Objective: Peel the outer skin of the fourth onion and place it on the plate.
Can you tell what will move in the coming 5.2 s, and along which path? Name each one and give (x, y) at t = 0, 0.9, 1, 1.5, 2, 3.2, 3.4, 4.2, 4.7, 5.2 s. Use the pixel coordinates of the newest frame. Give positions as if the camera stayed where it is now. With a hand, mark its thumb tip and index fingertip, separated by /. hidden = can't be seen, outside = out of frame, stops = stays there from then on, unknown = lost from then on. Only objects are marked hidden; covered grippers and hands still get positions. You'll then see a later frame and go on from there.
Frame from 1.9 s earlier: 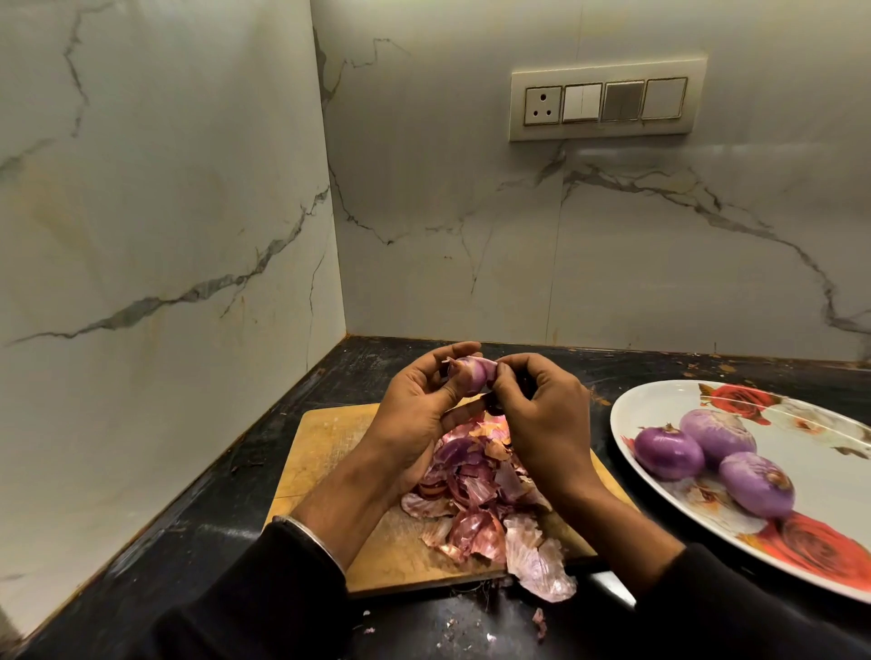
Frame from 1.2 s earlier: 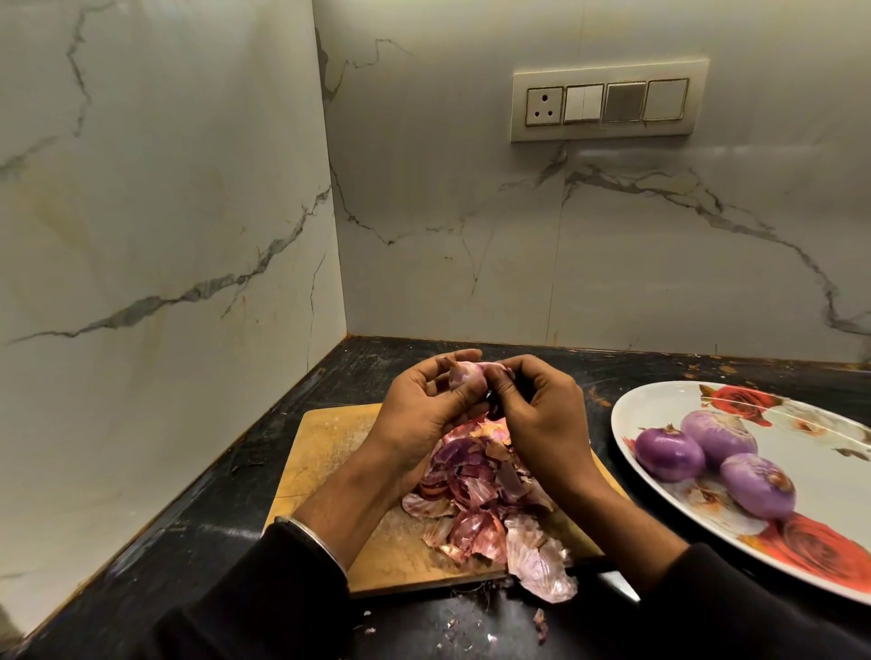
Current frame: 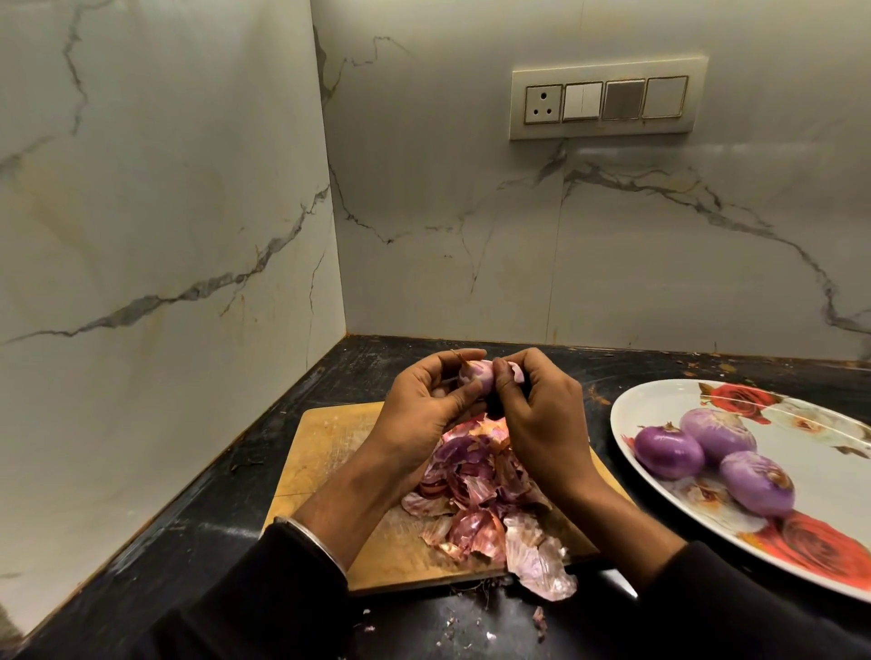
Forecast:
small red onion: (476, 376) (465, 360) (460, 359) (465, 366) (481, 371) (463, 370) (466, 372) (463, 371) (472, 371) (475, 373)
left hand: (479, 386)/(482, 357) (455, 361)/(458, 342) (452, 359)/(457, 343) (471, 371)/(476, 351) (479, 382)/(481, 349) (470, 377)/(460, 352) (476, 381)/(463, 355) (467, 375)/(462, 348) (471, 379)/(470, 348) (471, 380)/(472, 350)
right hand: (499, 365)/(493, 377) (498, 382)/(486, 373) (486, 380)/(476, 375) (489, 368)/(483, 354) (503, 359)/(498, 357) (485, 373)/(480, 361) (484, 377)/(482, 372) (485, 373)/(480, 356) (494, 366)/(491, 359) (499, 367)/(490, 360)

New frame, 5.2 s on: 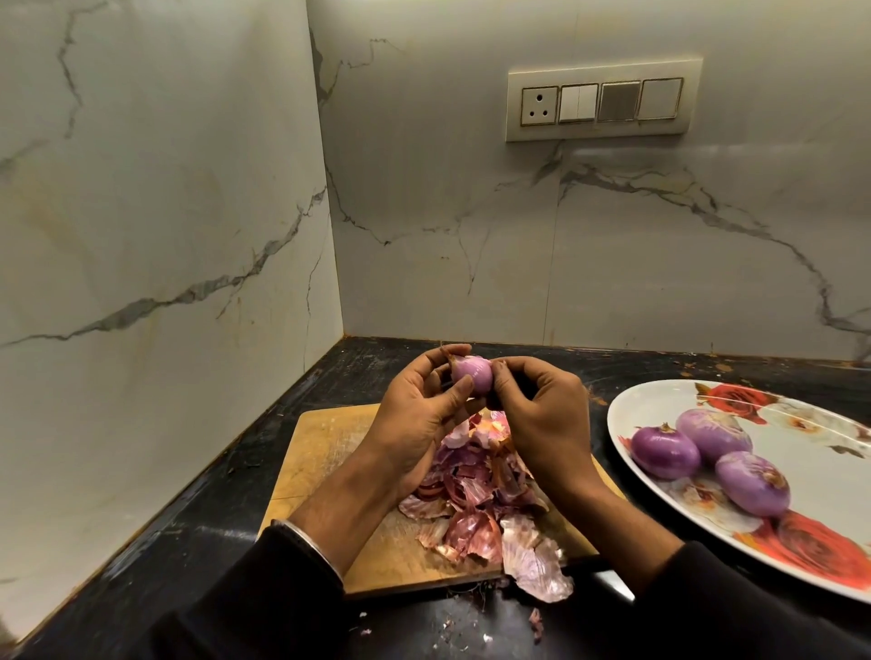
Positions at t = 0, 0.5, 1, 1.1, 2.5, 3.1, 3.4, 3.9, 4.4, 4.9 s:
left hand: (468, 382)/(469, 351) (477, 383)/(472, 351) (485, 389)/(488, 362) (482, 388)/(481, 356) (467, 381)/(464, 354) (466, 381)/(467, 351) (481, 383)/(475, 359) (484, 396)/(472, 358) (474, 383)/(476, 354) (459, 362)/(468, 358)
right hand: (496, 368)/(487, 362) (501, 365)/(492, 369) (492, 370)/(484, 369) (505, 363)/(496, 367) (478, 377)/(478, 363) (494, 366)/(485, 360) (500, 373)/(495, 366) (500, 365)/(500, 346) (503, 377)/(503, 365) (476, 372)/(478, 401)

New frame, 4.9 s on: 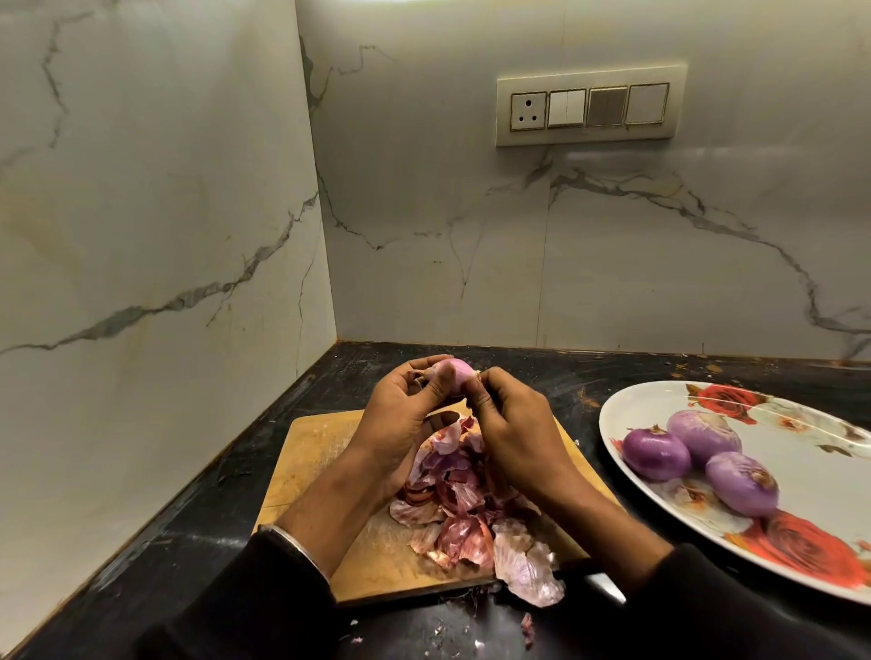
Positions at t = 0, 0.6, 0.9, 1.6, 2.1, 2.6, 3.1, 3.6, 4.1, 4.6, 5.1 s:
small red onion: (455, 376) (442, 372) (447, 378) (450, 369) (441, 374) (458, 384) (467, 390) (432, 368) (436, 376) (472, 378) (528, 389)
left hand: (449, 367)/(459, 363) (429, 355)/(448, 362) (445, 360)/(453, 364) (445, 358)/(453, 357) (428, 360)/(452, 358) (460, 374)/(474, 371) (474, 379)/(485, 378) (419, 345)/(458, 367) (429, 365)/(449, 356) (467, 379)/(470, 362) (529, 404)/(516, 382)
right hand: (467, 376)/(469, 405) (478, 375)/(475, 399) (457, 382)/(462, 370) (480, 397)/(464, 397) (465, 381)/(472, 352) (484, 379)/(485, 375) (504, 388)/(489, 386) (452, 396)/(447, 391) (468, 390)/(460, 376) (474, 391)/(477, 359) (528, 404)/(534, 371)

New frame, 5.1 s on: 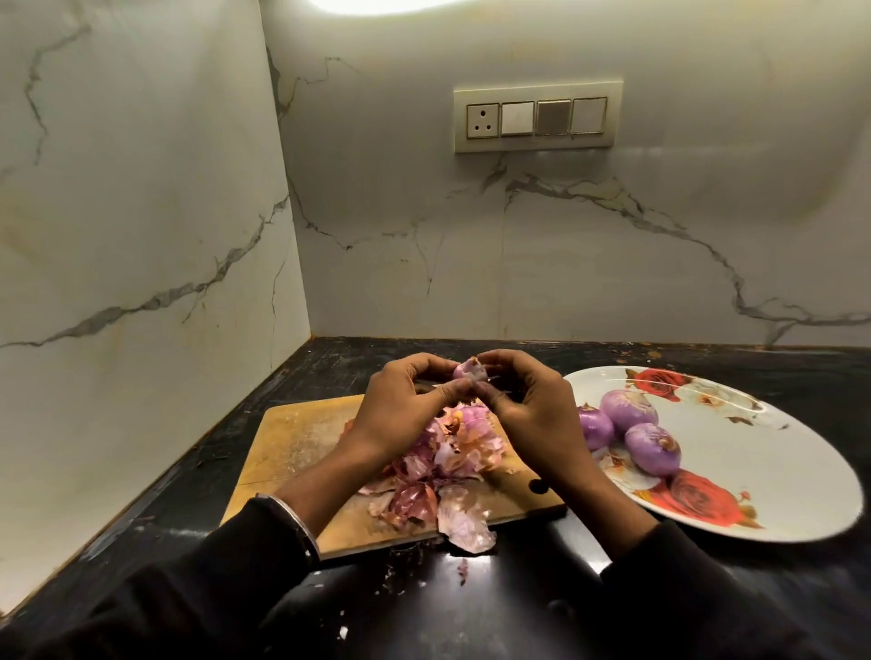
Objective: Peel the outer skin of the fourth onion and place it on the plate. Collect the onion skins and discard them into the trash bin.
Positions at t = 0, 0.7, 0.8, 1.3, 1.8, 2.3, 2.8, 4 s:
small red onion: (471, 373) (608, 432) (615, 435) (628, 455) (619, 462) (628, 467) stops
pile of onion skins: (442, 463) (442, 463) (442, 463) (442, 463) (442, 463) (442, 463) (442, 463) (398, 452)
left hand: (472, 386)/(464, 368) (608, 428)/(601, 408) (614, 430)/(605, 411) (621, 449)/(608, 428) (627, 468)/(607, 430) (517, 487)/(495, 417) (446, 556)/(437, 474) (439, 498)/(371, 405)
right hand: (473, 386)/(478, 358) (618, 437)/(615, 412) (631, 440)/(623, 413) (634, 457)/(624, 426) (643, 467)/(616, 431) (522, 485)/(510, 441) (450, 557)/(438, 501) (410, 398)/(425, 401)

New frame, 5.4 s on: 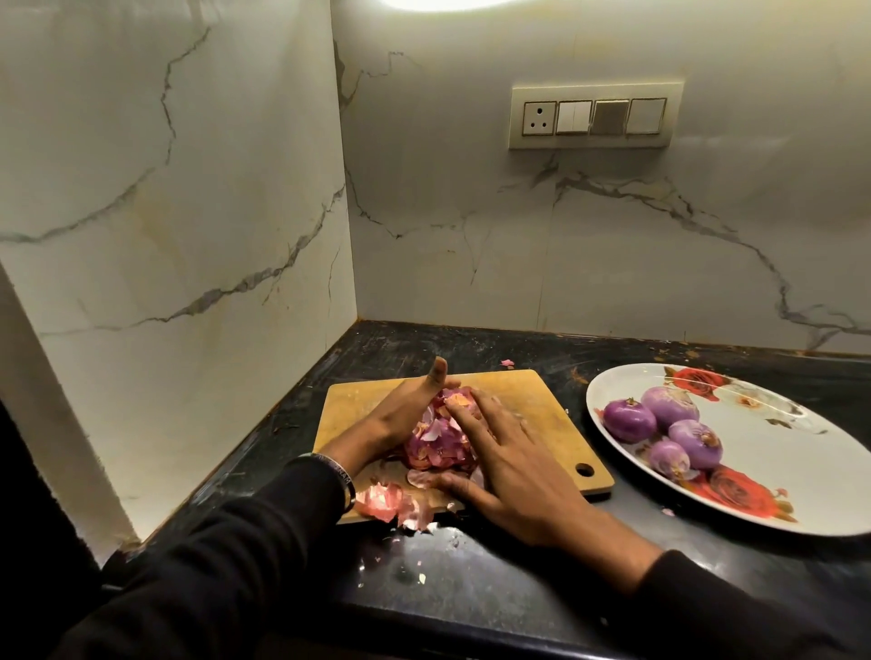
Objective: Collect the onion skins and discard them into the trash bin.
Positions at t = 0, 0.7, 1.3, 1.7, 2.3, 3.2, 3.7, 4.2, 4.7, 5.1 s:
pile of onion skins: (438, 442) (431, 430) (439, 481) (427, 492) (433, 470) (453, 455) stops
wooden cutting board: (452, 435) (452, 435) (452, 435) (452, 435) (452, 435) (440, 404) (441, 401) (441, 353) (440, 334) (441, 331)
left hand: (447, 355)/(468, 389) (440, 361)/(454, 401) (448, 419)/(457, 434) (377, 438)/(371, 394) (469, 495)/(384, 421) (360, 363)/(325, 370) (352, 382)/(338, 372) (329, 346)/(309, 326) (317, 342)/(315, 320) (321, 348)/(325, 332)
right hand: (440, 476)/(451, 395) (435, 425)/(454, 370) (438, 464)/(449, 417) (444, 467)/(452, 414) (448, 456)/(456, 406) (527, 367)/(537, 367) (527, 382)/(541, 364) (551, 340)/(560, 333) (552, 326)/(552, 315) (553, 326)/(551, 314)

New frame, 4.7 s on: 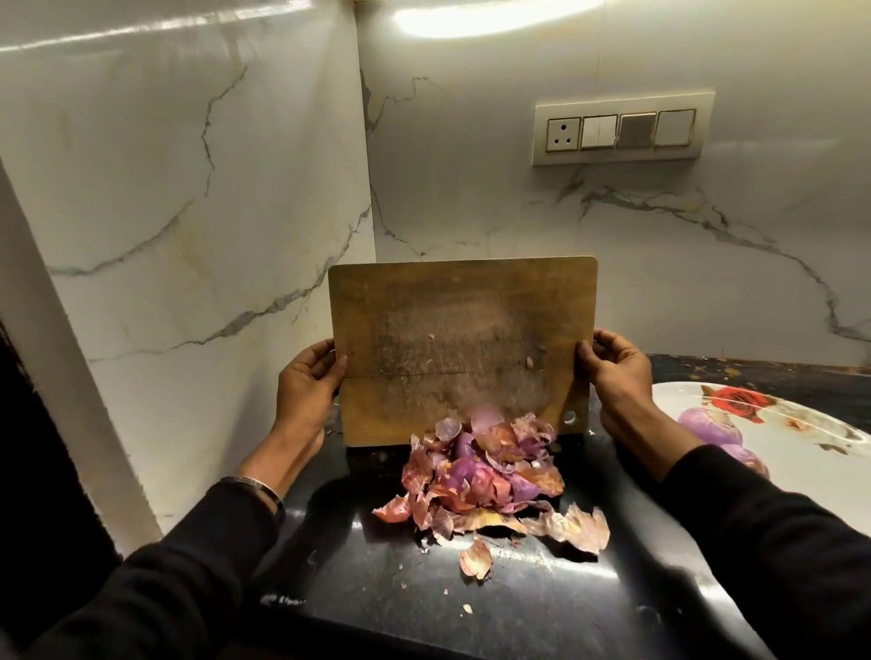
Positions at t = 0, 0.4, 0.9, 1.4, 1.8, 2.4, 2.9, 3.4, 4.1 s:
wooden cutting board: (465, 352) (467, 349) (462, 343) (460, 344) (464, 329) (465, 365) (464, 379) (465, 377) (469, 383)
left hand: (344, 361)/(342, 339) (348, 366)/(352, 351) (347, 362)/(350, 347) (349, 358)/(353, 347) (368, 335)/(366, 329) (377, 364)/(375, 369) (383, 370)/(376, 379) (384, 377)/(373, 381) (476, 573)/(402, 428)
right hand: (581, 344)/(580, 332) (582, 344)/(579, 331) (576, 342)/(572, 330) (570, 340)/(567, 329) (562, 318)/(560, 317) (554, 353)/(557, 351) (552, 367)/(559, 365) (555, 376)/(557, 367) (521, 531)/(535, 420)

